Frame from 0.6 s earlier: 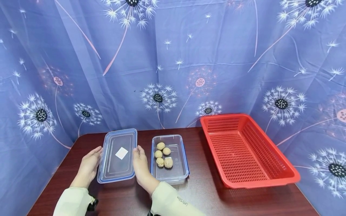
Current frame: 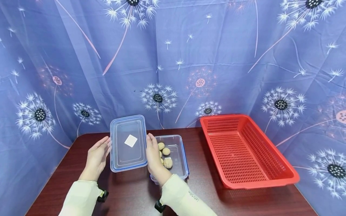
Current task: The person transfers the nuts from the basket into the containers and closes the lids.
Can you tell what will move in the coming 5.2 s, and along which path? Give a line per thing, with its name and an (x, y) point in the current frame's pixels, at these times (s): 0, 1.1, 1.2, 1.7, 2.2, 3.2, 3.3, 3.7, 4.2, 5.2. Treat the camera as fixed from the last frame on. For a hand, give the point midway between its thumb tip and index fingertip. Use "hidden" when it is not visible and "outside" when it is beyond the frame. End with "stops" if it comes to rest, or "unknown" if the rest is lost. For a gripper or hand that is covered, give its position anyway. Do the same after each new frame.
clear plastic lid with blue rim: (129, 143) (149, 130) (150, 131) (153, 133) (156, 132) (162, 143) (163, 145) (167, 150) (168, 154) (168, 156)
left hand: (108, 140) (131, 130) (132, 130) (135, 130) (137, 131) (145, 139) (147, 141) (150, 147) (153, 150) (154, 152)
right hand: (150, 135) (172, 127) (174, 127) (175, 129) (176, 130) (181, 140) (181, 141) (184, 145) (184, 148) (186, 150)

